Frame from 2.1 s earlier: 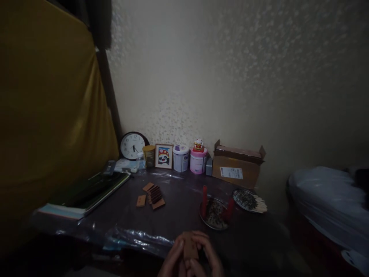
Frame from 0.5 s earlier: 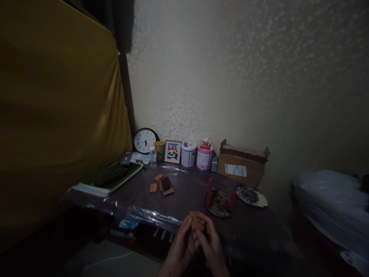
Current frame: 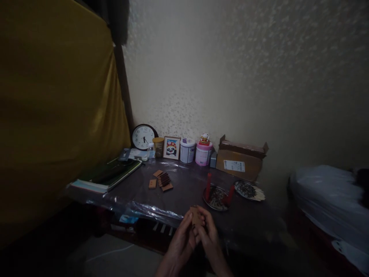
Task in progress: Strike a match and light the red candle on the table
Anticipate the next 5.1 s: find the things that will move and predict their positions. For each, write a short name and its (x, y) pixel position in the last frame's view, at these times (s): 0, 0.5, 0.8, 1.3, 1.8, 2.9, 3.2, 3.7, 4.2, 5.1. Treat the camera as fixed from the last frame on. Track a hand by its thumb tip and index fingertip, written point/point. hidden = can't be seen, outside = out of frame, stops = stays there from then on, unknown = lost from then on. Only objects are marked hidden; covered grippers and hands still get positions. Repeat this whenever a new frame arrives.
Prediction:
small brown matchbox: (197, 219) (198, 225) (200, 229) (201, 231) (200, 230) (198, 232) (199, 232) (199, 232) stops
wooden matchstick: hidden hidden hidden hidden hidden hidden hidden (210, 221) (216, 214) (213, 213)
left hand: (192, 215)/(196, 212) (193, 217)/(201, 215) (196, 221)/(204, 217) (197, 224)/(204, 217) (195, 242)/(203, 218) (192, 239)/(202, 221) (193, 244)/(204, 225) (197, 243)/(202, 221) (197, 242)/(199, 213) (199, 243)/(200, 213)
right hand: (198, 222)/(198, 210) (206, 216)/(203, 216) (208, 218)/(206, 224) (210, 217)/(209, 222) (210, 218)/(209, 222) (210, 227)/(204, 228) (211, 227)/(204, 227) (217, 222)/(212, 224) (218, 216)/(216, 216) (213, 216)/(213, 218)

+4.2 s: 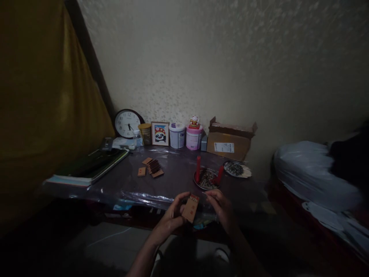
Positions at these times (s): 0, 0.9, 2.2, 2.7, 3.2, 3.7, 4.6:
small brown matchbox: (190, 209) (191, 210) (192, 210) (191, 204) (188, 198) (188, 198) (191, 199)
wooden matchstick: (206, 194) (202, 193) (201, 193) (200, 194) (197, 199) (197, 198) (201, 195)
left hand: (187, 221)/(190, 194) (189, 222)/(190, 194) (190, 222)/(191, 194) (189, 212)/(189, 194) (187, 203)/(186, 192) stops
right hand: (208, 196)/(206, 195) (203, 196)/(203, 197) (201, 197)/(202, 199) (200, 198)/(202, 199) (195, 203)/(197, 203) (195, 202)/(198, 204) (199, 199)/(201, 196)

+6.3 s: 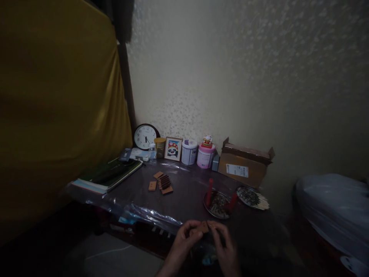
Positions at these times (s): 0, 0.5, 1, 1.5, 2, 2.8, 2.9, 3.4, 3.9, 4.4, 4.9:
small brown matchbox: (202, 229) (202, 227) (201, 226) (202, 225) (203, 225) (193, 233) (195, 235) (199, 237) stops
wooden matchstick: (209, 227) (208, 227) (208, 226) (208, 225) (208, 224) (202, 230) (203, 232) (207, 231) (208, 234) (207, 241) (209, 236)
left hand: (201, 232)/(200, 226) (200, 232)/(200, 225) (199, 230)/(198, 225) (199, 229)/(199, 224) (199, 228)/(198, 223) (189, 235)/(190, 230) (190, 237)/(191, 231) (194, 241)/(195, 234) (194, 243)/(193, 235) (195, 248)/(194, 236) (193, 245)/(193, 235)
right hand: (213, 230)/(210, 227) (212, 230)/(209, 227) (212, 229)/(209, 225) (212, 229)/(209, 226) (214, 229)/(210, 226) (212, 238)/(208, 237) (212, 240)/(207, 238) (215, 238)/(209, 234) (217, 239)/(213, 236) (215, 250)/(209, 243) (220, 249)/(213, 243)

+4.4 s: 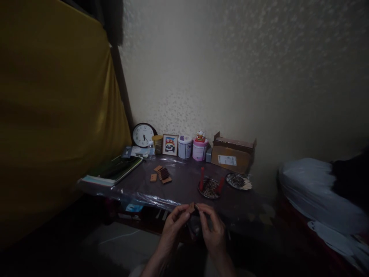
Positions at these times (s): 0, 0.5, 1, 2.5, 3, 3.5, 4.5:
small brown matchbox: (191, 209) (190, 208) (189, 210) (192, 211) (191, 210) (185, 213) (171, 219)
wooden matchstick: (197, 209) (198, 205) (209, 195) (199, 207) (199, 207) (208, 201) (210, 196)
left hand: (188, 213)/(188, 207) (187, 211)/(187, 206) (187, 211)/(187, 207) (188, 213)/(190, 208) (188, 211)/(189, 208) (182, 213)/(183, 209) (167, 219)/(169, 213)
right hand: (203, 213)/(198, 210) (206, 212)/(201, 209) (213, 201)/(210, 201) (206, 210)/(204, 212) (205, 215)/(204, 213) (212, 205)/(212, 203) (216, 198)/(214, 200)

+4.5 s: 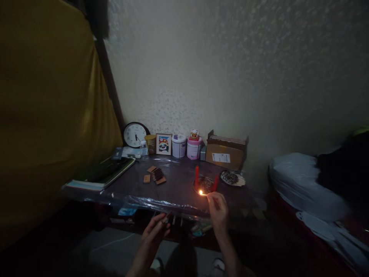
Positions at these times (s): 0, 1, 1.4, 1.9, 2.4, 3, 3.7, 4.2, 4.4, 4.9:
wooden matchstick: (205, 195) (205, 191) (205, 189) (205, 184) (206, 183) (207, 179) (206, 176) (204, 170) (204, 167) (203, 166)
right hand: (211, 196)/(209, 198) (209, 194)/(208, 195) (209, 191)/(208, 191) (210, 186)/(210, 187) (211, 184)/(211, 186) (212, 182)/(213, 183) (210, 179)/(211, 179) (208, 173)/(209, 173) (209, 170)/(209, 170) (207, 167)/(207, 168)

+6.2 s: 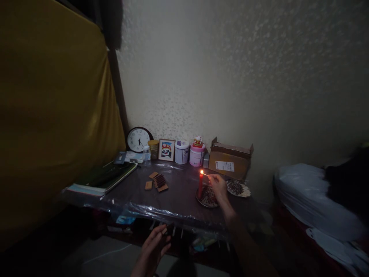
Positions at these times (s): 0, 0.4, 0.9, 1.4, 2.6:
wooden matchstick: (205, 175) (205, 174) (206, 174) (218, 168) (230, 209)
right hand: (209, 175)/(209, 177) (209, 175)/(208, 177) (209, 174)/(209, 177) (223, 171)/(218, 176) (235, 209)/(235, 212)

